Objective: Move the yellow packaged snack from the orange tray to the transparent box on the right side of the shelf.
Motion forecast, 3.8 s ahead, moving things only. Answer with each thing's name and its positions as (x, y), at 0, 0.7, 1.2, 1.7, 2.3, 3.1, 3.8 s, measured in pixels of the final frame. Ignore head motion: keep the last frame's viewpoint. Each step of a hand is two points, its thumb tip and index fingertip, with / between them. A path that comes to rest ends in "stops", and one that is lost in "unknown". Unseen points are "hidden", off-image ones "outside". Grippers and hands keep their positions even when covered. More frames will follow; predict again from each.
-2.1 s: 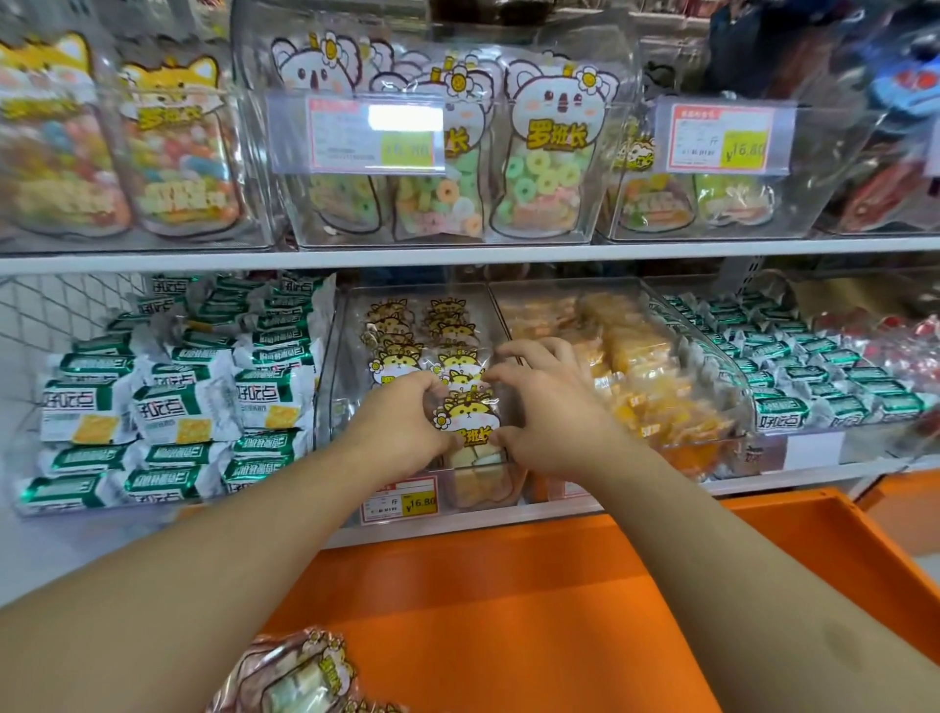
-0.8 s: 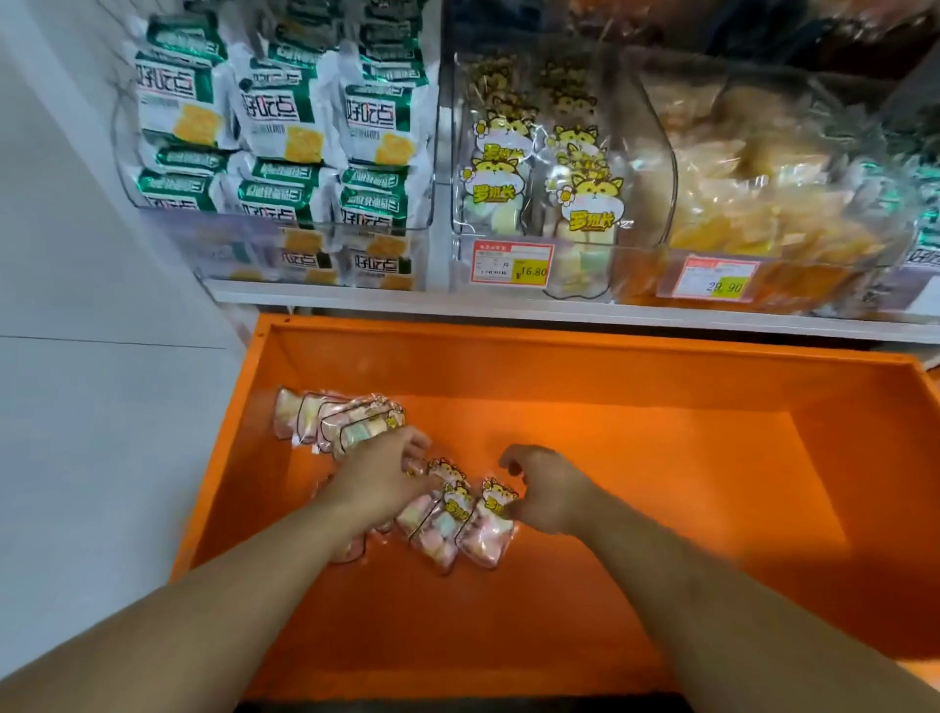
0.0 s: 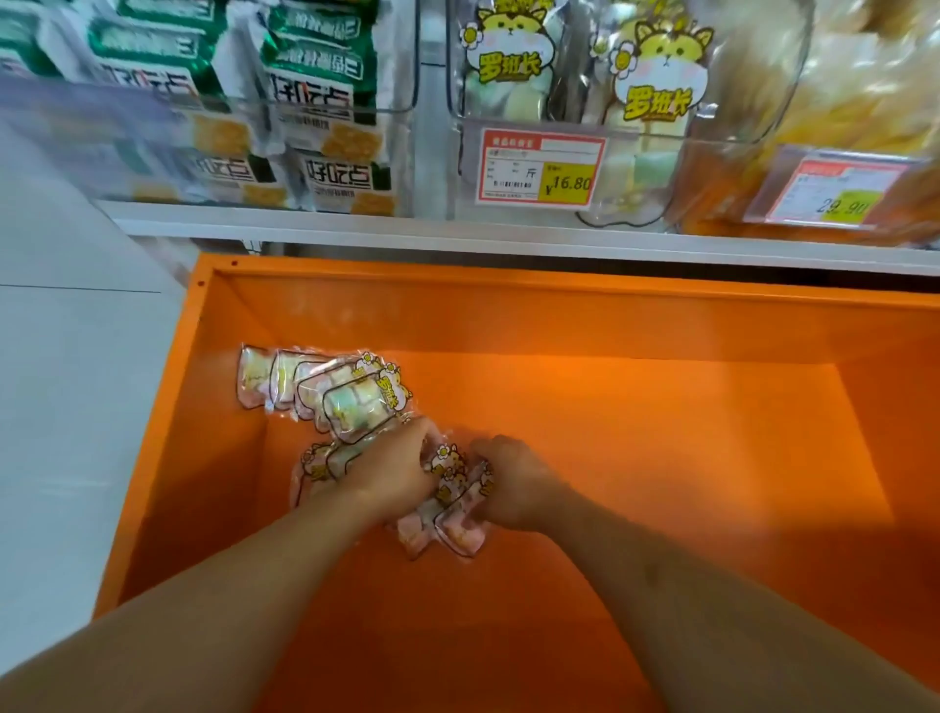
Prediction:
bunch of marshmallow packets: (448, 503) (479, 377) (514, 319) (497, 151) (388, 88) (378, 94) (413, 70)
left hand: (426, 480)/(437, 453) (452, 293)/(422, 221) (459, 23)/(394, 47) (604, 216)/(446, 3) (409, 122)/outside (397, 112)/outside (438, 139)/outside
right hand: (467, 520)/(467, 458) (509, 375)/(552, 294) (533, 275)/(604, 106) (559, 101)/(578, 2) (503, 61)/outside outside outside

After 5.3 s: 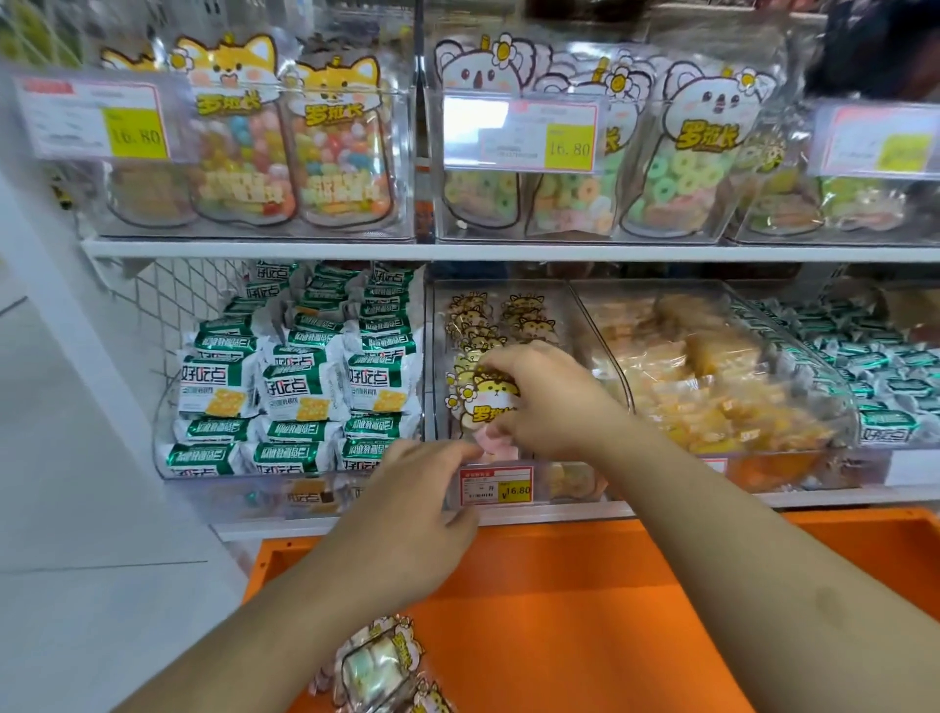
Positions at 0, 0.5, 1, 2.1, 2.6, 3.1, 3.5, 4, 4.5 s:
bunch of marshmallow packets: (488, 419) (480, 440) stops
pair of marshmallow packets: hidden hidden outside (398, 711) (441, 667) (495, 708) (533, 567) (619, 382) (608, 435)
left hand: (484, 497)/(489, 427) (481, 496)/(495, 436) (437, 535)/(460, 509) (381, 702)/(380, 646) (427, 650)/(422, 637) (514, 709)/(487, 617) (533, 574)/(498, 503) (550, 417)/(548, 385) (510, 390)/(536, 398)
right hand: (487, 431)/(477, 361) (482, 440)/(486, 346) (508, 484)/(521, 454) outside/(438, 686) (453, 668)/(461, 647) (483, 632)/(572, 597) (544, 534)/(578, 492) (609, 374)/(632, 339) (587, 425)/(591, 367)

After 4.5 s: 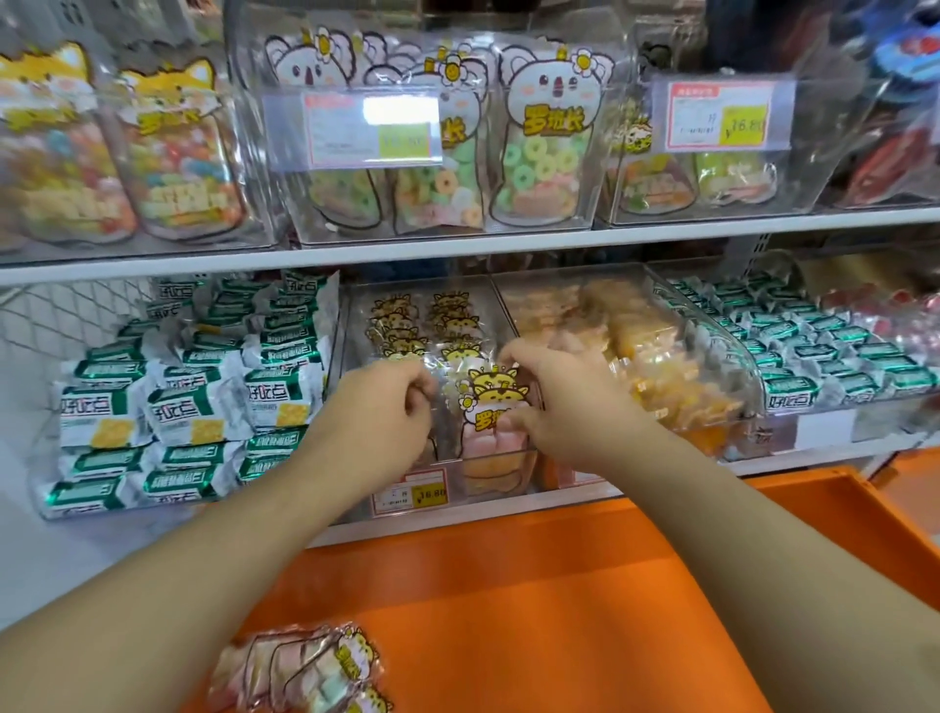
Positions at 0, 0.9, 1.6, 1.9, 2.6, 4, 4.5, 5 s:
pair of marshmallow packets: (493, 429) (489, 422) (485, 445) (484, 447) (488, 445) (485, 436) stops
stack of marshmallow packets: (335, 673) (335, 673) (335, 673) (335, 673) (335, 673) outside outside (357, 668)
left hand: (413, 392)/(440, 398) (444, 385)/(458, 381) (475, 388)/(476, 359) (476, 391)/(480, 380) (472, 408)/(462, 392) (330, 690)/(329, 629) outside/(305, 687) (316, 651)/(312, 608)
right hand: (492, 420)/(494, 361) (503, 406)/(486, 357) (490, 412)/(498, 355) (490, 414)/(492, 382) (507, 413)/(511, 387) outside/(388, 686) outside (438, 628)/(410, 610)

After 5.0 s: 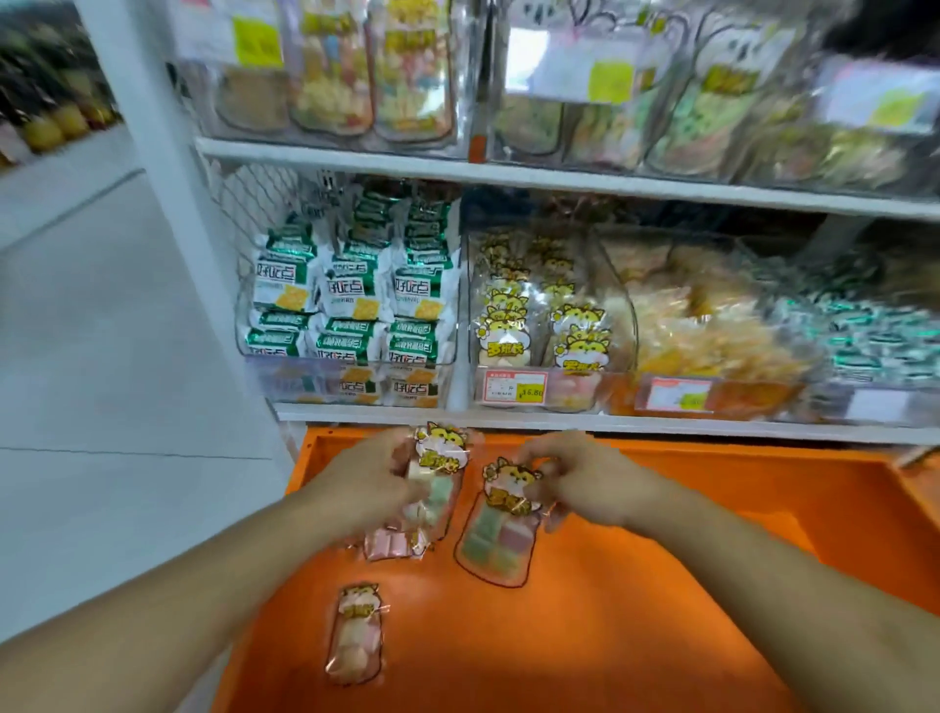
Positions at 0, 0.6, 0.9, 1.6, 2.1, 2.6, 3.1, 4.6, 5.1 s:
stack of marshmallow packets: (467, 503) (504, 417) (529, 303) (530, 314) (526, 336) (521, 349) (519, 352) hidden hidden
left hand: (434, 487)/(430, 459) (512, 415)/(506, 393) (531, 308)/(498, 307) (520, 326)/(501, 262) (521, 327)/(522, 304) (511, 286)/(514, 292) (511, 321)/(526, 290) (551, 328)/(543, 279) (548, 336)/(546, 274)
right hand: (531, 488)/(513, 470) (513, 391)/(545, 332) (538, 314)/(557, 272) (534, 318)/(549, 271) (538, 340)/(541, 304) (538, 353)/(553, 342) (541, 347)/(562, 343) (553, 347)/(576, 294) (574, 344)/(590, 278)

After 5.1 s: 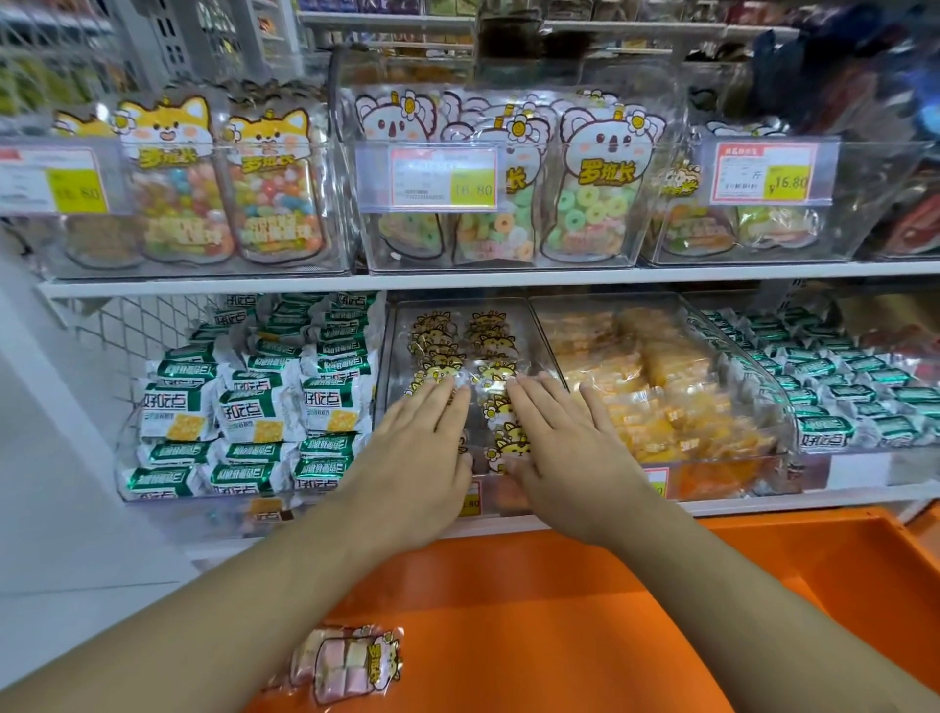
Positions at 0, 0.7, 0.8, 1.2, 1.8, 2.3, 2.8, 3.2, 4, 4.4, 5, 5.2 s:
yellow cartoon marshmallow packet: hidden hidden hidden hidden hidden (317, 679) (372, 703) (377, 640) (403, 477) (430, 430) (429, 450) (429, 451)
yellow cartoon marshmallow packet: (357, 665) (357, 665) (357, 665) (357, 665) (357, 665) (355, 692) outside (385, 682) (484, 490) (545, 431) (543, 431) (532, 434)
left hand: (472, 442)/(465, 371) (476, 463)/(466, 382) (469, 471)/(461, 387) (315, 665)/(310, 577) (319, 667)/(316, 627) (350, 700)/(331, 653) outside/(358, 697) (378, 687)/(375, 639) (403, 477)/(392, 445) (424, 434)/(416, 415) (422, 443)/(398, 415) (429, 452)/(398, 411)
right hand: (503, 447)/(514, 370) (518, 466)/(514, 381) (517, 471)/(518, 381) (421, 627)/(413, 546) (363, 688)/(364, 642) (368, 703)/(373, 633) outside/(417, 673) (399, 682)/(411, 634) (498, 480)/(515, 442) (561, 431)/(584, 416) (562, 428)/(574, 408) (564, 430)/(557, 411)

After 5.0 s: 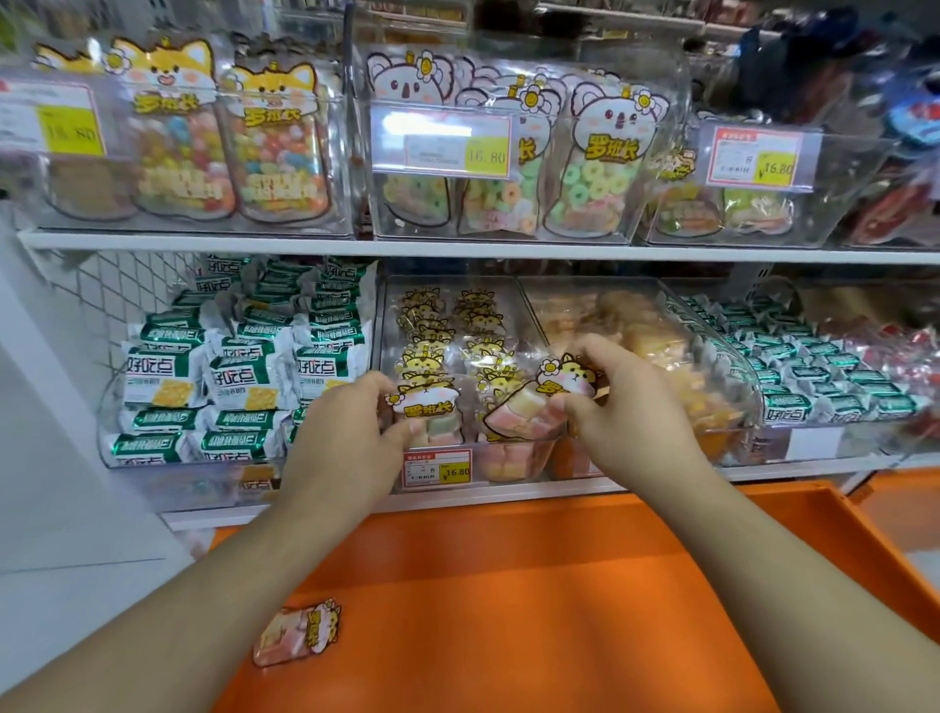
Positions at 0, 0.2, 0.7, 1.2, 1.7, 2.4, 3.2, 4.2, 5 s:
yellow cartoon marshmallow packet: (427, 418) (428, 418) (436, 438) (439, 436) (447, 433) (442, 438) (437, 444) stops
yellow cartoon marshmallow packet: (539, 400) (528, 403) (512, 428) (503, 431) (506, 432) (508, 440) stops
yellow cartoon marshmallow packet: (297, 632) (297, 632) (297, 632) (297, 632) (297, 632) (297, 632) (297, 632) (333, 647) (417, 673)
left hand: (420, 411)/(395, 384) (427, 419)/(396, 379) (420, 410)/(425, 414) (436, 417)/(442, 411) (432, 424)/(442, 429) (468, 434)/(455, 369) (308, 682)/(303, 637) outside outside
right hand: (556, 397)/(569, 378) (558, 400)/(553, 381) (540, 409)/(535, 408) (532, 429)/(519, 428) (530, 429)/(529, 433) (514, 432)/(511, 369) (382, 616)/(368, 580) (391, 681)/(362, 650) (430, 677)/(438, 665)

